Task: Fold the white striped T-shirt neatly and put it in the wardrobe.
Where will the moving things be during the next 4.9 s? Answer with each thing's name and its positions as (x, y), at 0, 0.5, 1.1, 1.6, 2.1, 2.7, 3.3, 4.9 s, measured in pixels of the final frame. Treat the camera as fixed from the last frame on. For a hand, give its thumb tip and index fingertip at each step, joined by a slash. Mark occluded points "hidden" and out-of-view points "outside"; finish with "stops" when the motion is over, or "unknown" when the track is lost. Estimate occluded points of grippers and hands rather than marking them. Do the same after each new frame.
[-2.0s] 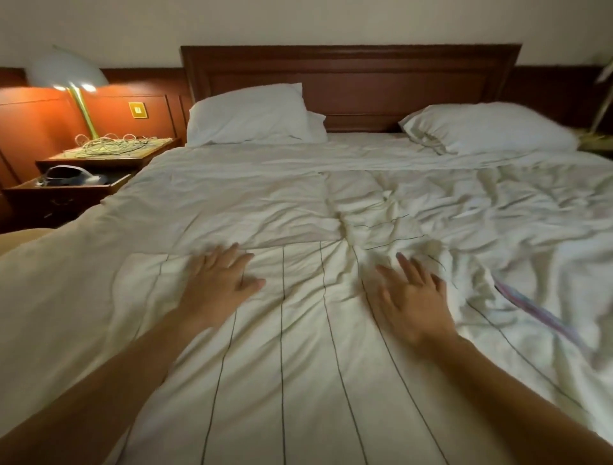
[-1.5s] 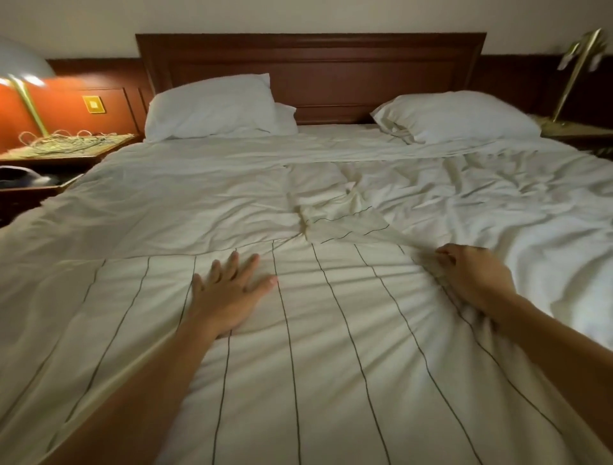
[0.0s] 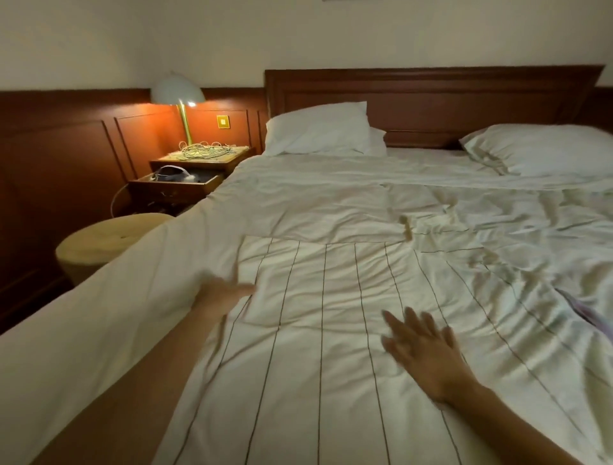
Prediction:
white striped polo T-shirt: (369, 331) (366, 339) (374, 349) (407, 381) (431, 391) (436, 386) (388, 312) (383, 309)
left hand: (255, 288)/(223, 288) (230, 304)/(206, 314) (182, 396)/(152, 362) outside/(252, 399) outside/(255, 439) (198, 411)/(211, 417) (247, 310)/(243, 317) (309, 312)/(304, 314)
right hand: (387, 340)/(385, 309) (376, 345)/(375, 315) (395, 396)/(392, 358) outside/(532, 453) outside outside (495, 290)/(493, 263) (497, 278)/(511, 282)

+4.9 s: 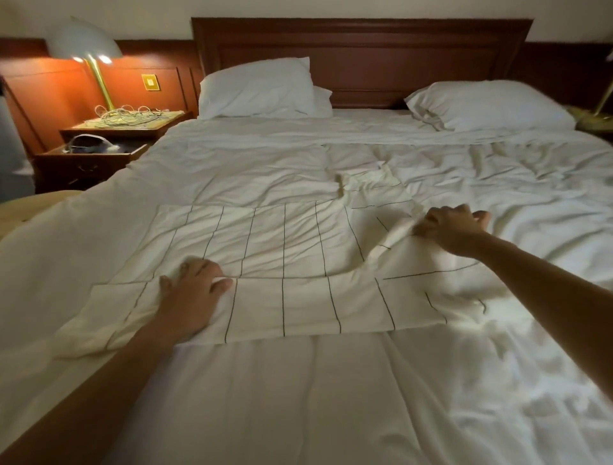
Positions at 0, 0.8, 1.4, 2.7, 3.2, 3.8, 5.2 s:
white striped polo T-shirt: (306, 268) (302, 268) (323, 372) (317, 366) (312, 364) (314, 361) (317, 363)
left hand: (225, 280)/(221, 282) (141, 353)/(156, 334) (92, 421)/(83, 414) (185, 371)/(191, 322) (186, 369)/(191, 322) (187, 366)/(191, 325) (263, 376)/(264, 324)
right hand: (415, 227)/(428, 229) (476, 312)/(452, 294) (571, 420)/(542, 402) outside/(463, 426) (598, 462)/(570, 443) (581, 322)/(556, 308) (505, 462)/(461, 426)

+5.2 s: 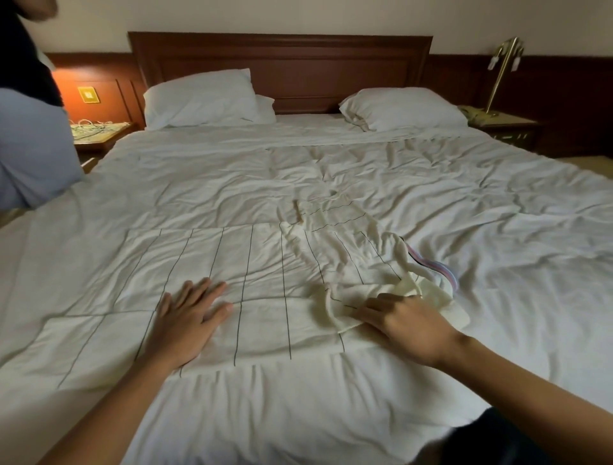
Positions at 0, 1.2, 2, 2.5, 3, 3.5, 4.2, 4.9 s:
white striped polo T-shirt: (263, 297) (268, 307) (269, 306) (269, 308) (267, 310) (267, 310) (252, 315) (253, 310)
left hand: (226, 307)/(224, 281) (211, 244)/(195, 239) (94, 315)/(101, 317) (186, 286)/(180, 276) (189, 290)/(180, 266) (189, 289)/(180, 266) (109, 290)/(87, 306) (112, 287)/(92, 276)
right hand: (367, 321)/(348, 310) (308, 231)/(323, 222) (381, 295)/(374, 281) (363, 285)/(342, 265) (325, 256)/(323, 227) (337, 269)/(336, 252) (280, 298)/(277, 289) (230, 300)/(224, 282)

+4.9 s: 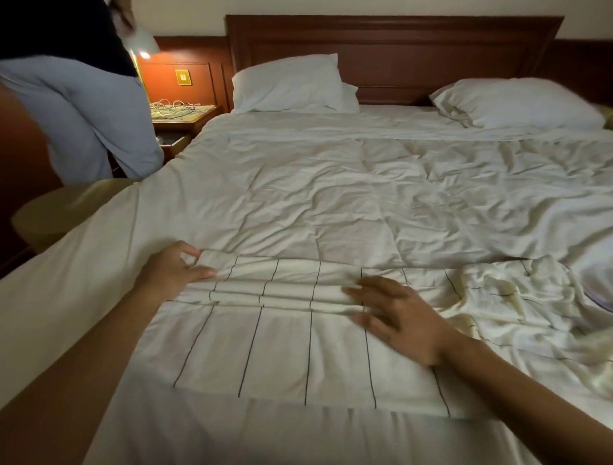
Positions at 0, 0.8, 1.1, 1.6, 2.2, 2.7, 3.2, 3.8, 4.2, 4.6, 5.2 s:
white striped polo T-shirt: (374, 331) (388, 334) (409, 333) (490, 343) (485, 343) (485, 343) (466, 339) (454, 343) (407, 343) (399, 340) (395, 335)
left hand: (217, 274)/(198, 258) (219, 290)/(214, 276) (237, 269)/(239, 252) (397, 283)/(389, 264) (367, 304)/(366, 278) (348, 287)/(343, 263) (400, 303)/(387, 278) (350, 266)/(361, 265) (360, 307)/(373, 304) (341, 300)/(337, 282) (346, 335)/(336, 297)
right hand: (355, 316)/(343, 291) (347, 324)/(357, 289) (358, 335)/(355, 307) (449, 312)/(445, 294) (394, 312)/(396, 286) (431, 296)/(426, 281) (586, 295)/(583, 292) (487, 266)/(473, 232) (428, 296)/(422, 267) (421, 313)/(408, 282) (449, 283)/(454, 262)

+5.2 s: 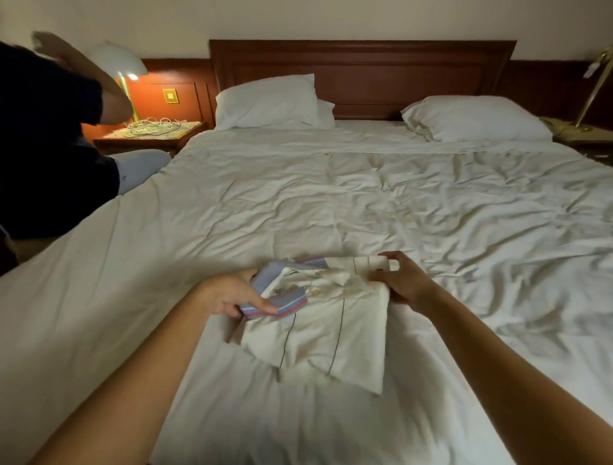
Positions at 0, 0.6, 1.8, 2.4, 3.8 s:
white striped polo T-shirt: (316, 316) (346, 325) (351, 341) (346, 344) (345, 341)
left hand: (277, 317)/(275, 288) (307, 305)/(273, 306) (321, 308)/(339, 302) (324, 316)/(330, 308) (324, 272)/(313, 276)
right hand: (367, 275)/(376, 258) (396, 312)/(403, 313) (377, 279)/(383, 276) (352, 317)/(343, 301) (363, 282)/(374, 269)

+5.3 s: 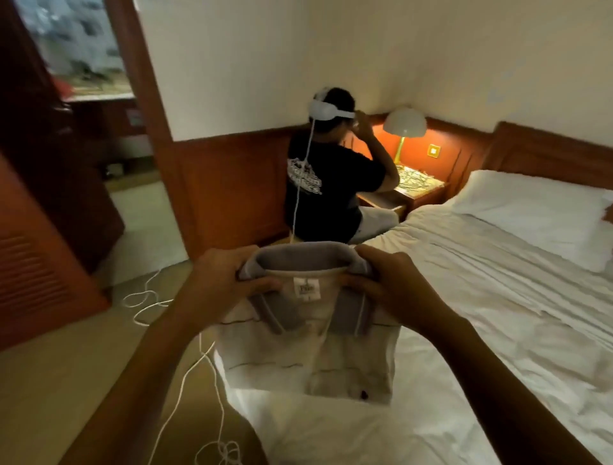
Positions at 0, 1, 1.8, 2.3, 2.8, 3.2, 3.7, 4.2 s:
white striped polo T-shirt: (308, 326) outside outside outside outside outside outside outside
left hand: (281, 281)/(274, 268) outside outside outside outside outside outside outside
right hand: (338, 274)/(341, 268) outside outside outside outside outside outside outside

